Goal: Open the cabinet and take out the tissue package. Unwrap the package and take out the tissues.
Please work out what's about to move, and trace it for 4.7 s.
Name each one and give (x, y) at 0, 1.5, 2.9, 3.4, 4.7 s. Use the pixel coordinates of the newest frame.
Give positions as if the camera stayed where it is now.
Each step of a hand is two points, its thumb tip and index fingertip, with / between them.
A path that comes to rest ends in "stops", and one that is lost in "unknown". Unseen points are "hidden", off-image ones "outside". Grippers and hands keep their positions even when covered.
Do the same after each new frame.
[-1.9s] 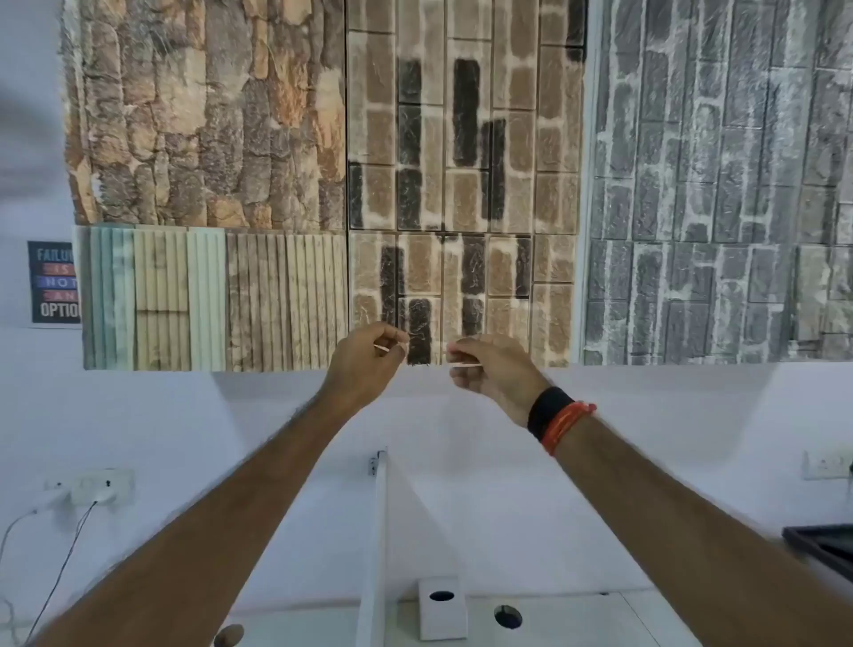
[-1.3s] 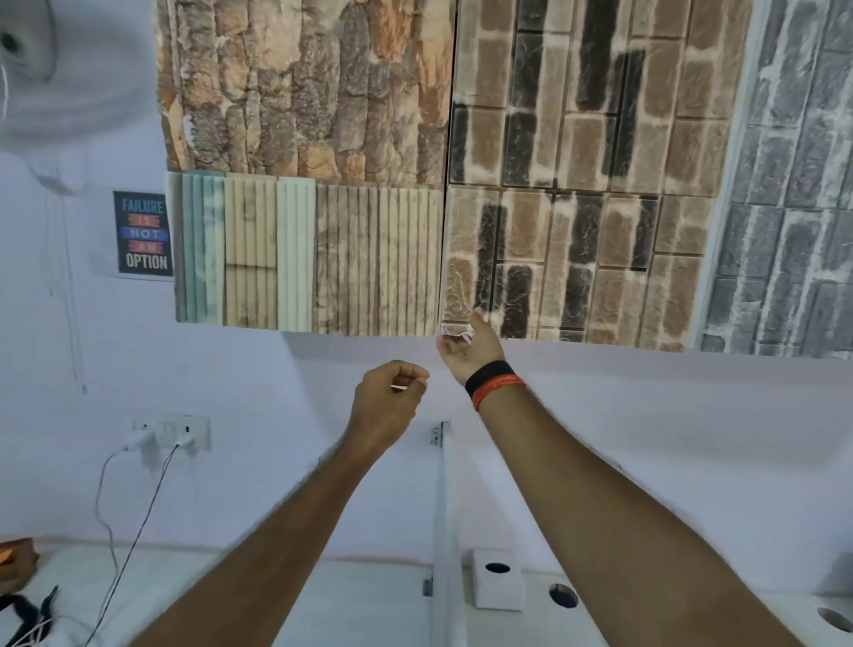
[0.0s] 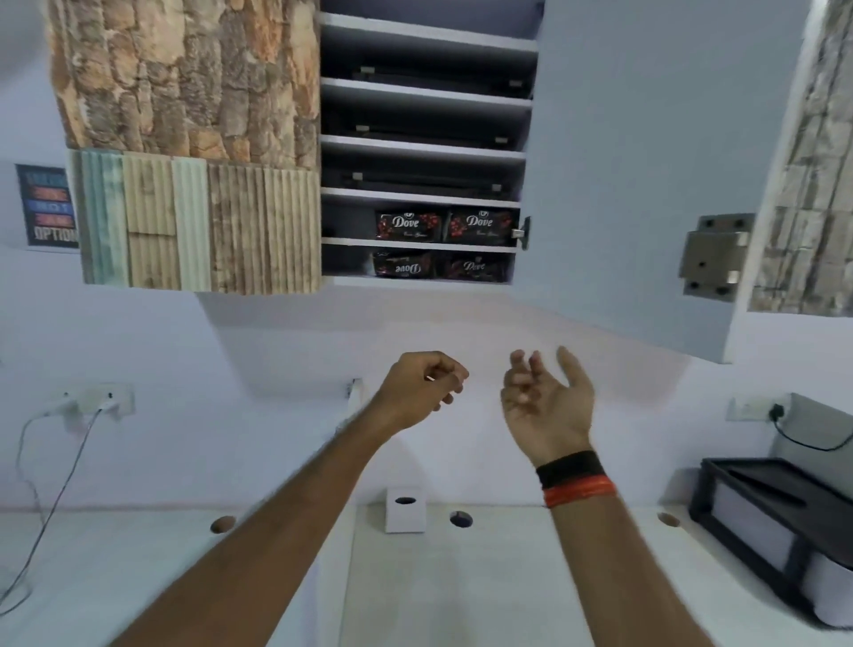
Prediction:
black and clear Dove tissue wrapper: (404, 264) (387, 290) (462, 488) (426, 595) outside
stack of white tissues: hidden hidden (472, 496) (509, 539) outside
left hand: (455, 378)/(464, 379) (403, 322)/(394, 315) (448, 496)/(440, 497) (415, 606)/(412, 610) (394, 583)/(396, 580)
right hand: (547, 348)/(532, 360) (399, 321)/(393, 307) (474, 487)/(474, 487) (516, 537)/(511, 540) (415, 543)/(424, 531)

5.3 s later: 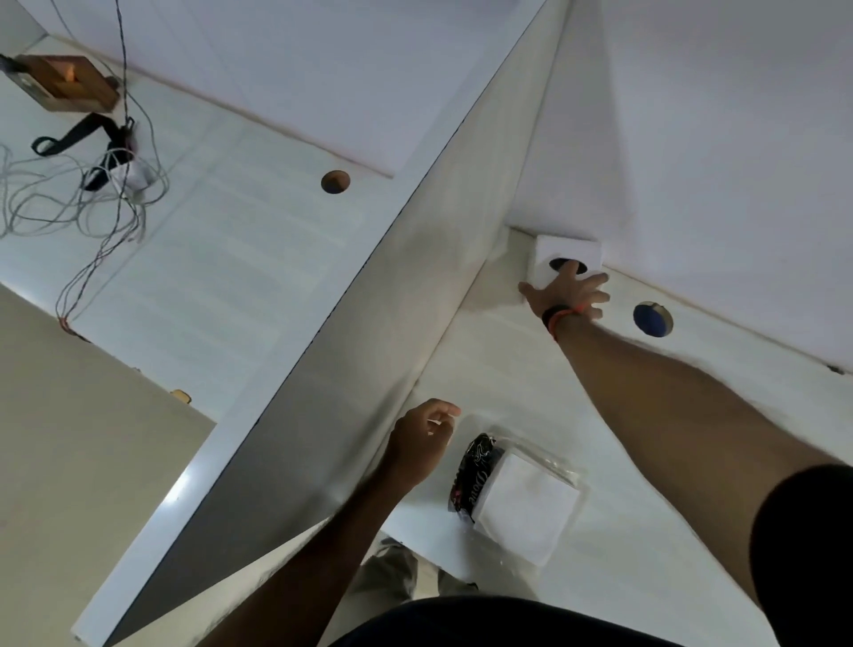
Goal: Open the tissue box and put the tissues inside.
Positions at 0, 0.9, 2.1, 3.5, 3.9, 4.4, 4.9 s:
stack of white tissues: (525, 504) (525, 504) (525, 504) (529, 509) (553, 502) (543, 498) (545, 493)
white tissue box with oval slot: (565, 263) (558, 417) (580, 407) (574, 401) stops
left hand: (450, 418)/(460, 414) (541, 403)/(547, 376) (446, 360)/(479, 379) (526, 504)/(505, 485) (528, 500)/(536, 469) (513, 506)/(524, 452) (510, 493)/(525, 460)
right hand: (520, 289)/(565, 278) (568, 429)/(559, 439) (601, 441)/(609, 424) (555, 528)/(545, 528) (548, 541)/(592, 500) (545, 525)/(565, 487) (562, 530)/(589, 475)

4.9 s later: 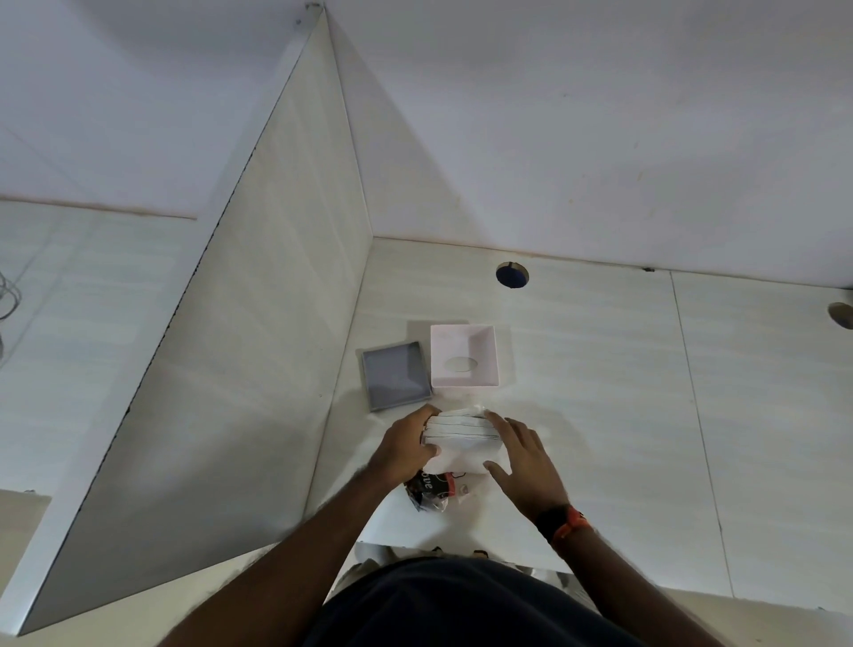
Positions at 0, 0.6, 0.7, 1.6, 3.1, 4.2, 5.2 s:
stack of white tissues: (462, 438) (458, 458) (454, 462) (461, 453) (466, 348) (464, 351) (470, 353)
left hand: (437, 451)/(441, 419) (438, 469)/(437, 436) (437, 473)/(436, 441) (441, 462)/(443, 423) (435, 349)/(434, 348) (433, 352)/(430, 345) (443, 375)/(467, 336)
right hand: (485, 462)/(490, 408) (474, 474)/(475, 436) (472, 480)/(472, 446) (475, 468)/(474, 433) (493, 343)/(495, 340) (491, 340)/(493, 355) (494, 381)/(487, 336)

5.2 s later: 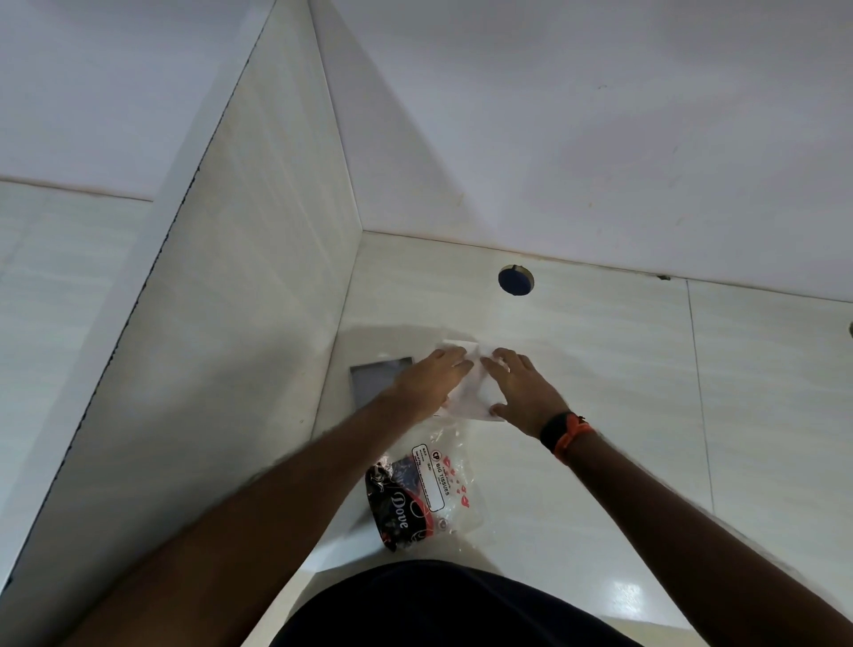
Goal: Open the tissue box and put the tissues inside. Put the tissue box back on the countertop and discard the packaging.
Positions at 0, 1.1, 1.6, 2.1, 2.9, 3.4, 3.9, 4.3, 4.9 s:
white tissue box with oval slot: (467, 407) (467, 407) (467, 407) (467, 407) (470, 394) (472, 387) (445, 393) (427, 374) (424, 304)
grey square tissue box base: (378, 382) (378, 382) (385, 389) (438, 358) (468, 379) (472, 385) (446, 416) hidden hidden
left hand: (438, 400)/(466, 357) (439, 415)/(445, 374) (401, 426)/(402, 419) (391, 342)/(396, 335) (432, 369)/(430, 362) (436, 368)/(442, 352) (430, 373)/(427, 381) (412, 384)/(396, 364) (389, 370)/(386, 354)
right hand: (493, 408)/(487, 357) (487, 394)/(481, 356) (490, 392)/(486, 382) (480, 368)/(476, 363) (500, 375)/(501, 374) (481, 397)/(480, 384) (480, 411)/(478, 362) (456, 389)/(456, 392) (438, 310)/(442, 315)

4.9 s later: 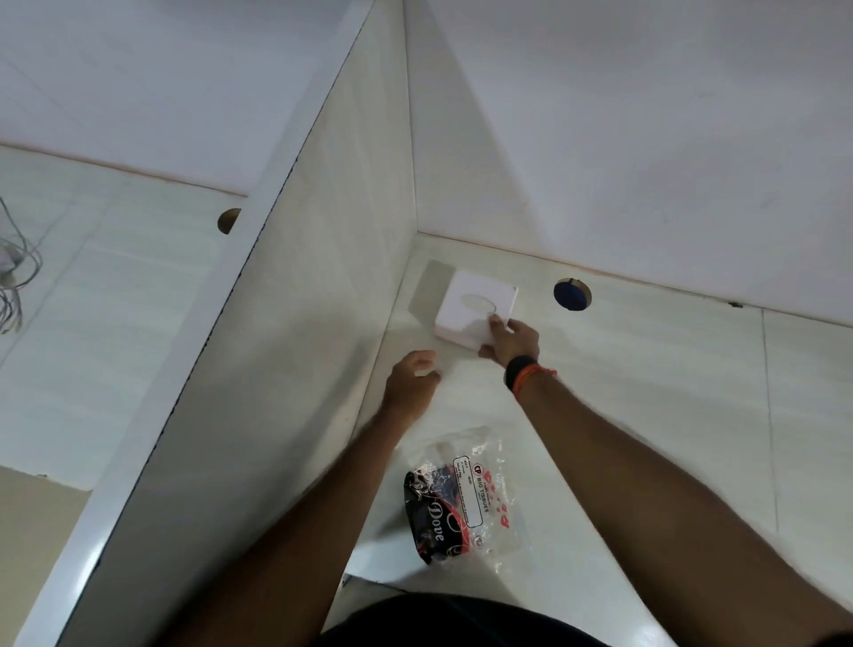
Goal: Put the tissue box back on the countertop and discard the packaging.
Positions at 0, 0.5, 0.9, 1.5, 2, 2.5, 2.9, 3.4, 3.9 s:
black and clear Dove tissue wrapper: (457, 502) (457, 502) (457, 504) (474, 487) (423, 593) outside outside outside (560, 622)
white tissue box with oval slot: (476, 311) (480, 260) (478, 264) (478, 264) (478, 264) (478, 264) (478, 264) hidden hidden
left hand: (436, 376)/(434, 359) (438, 418)/(433, 395) (420, 473)/(415, 447) (458, 486)/(478, 480) (415, 595)/(427, 575) outside outside outside outside
right hand: (491, 319)/(493, 324) (495, 264)/(498, 285) (472, 419)/(483, 405) (457, 538)/(487, 422) (441, 588)/(432, 585) outside outside outside outside/(586, 641)

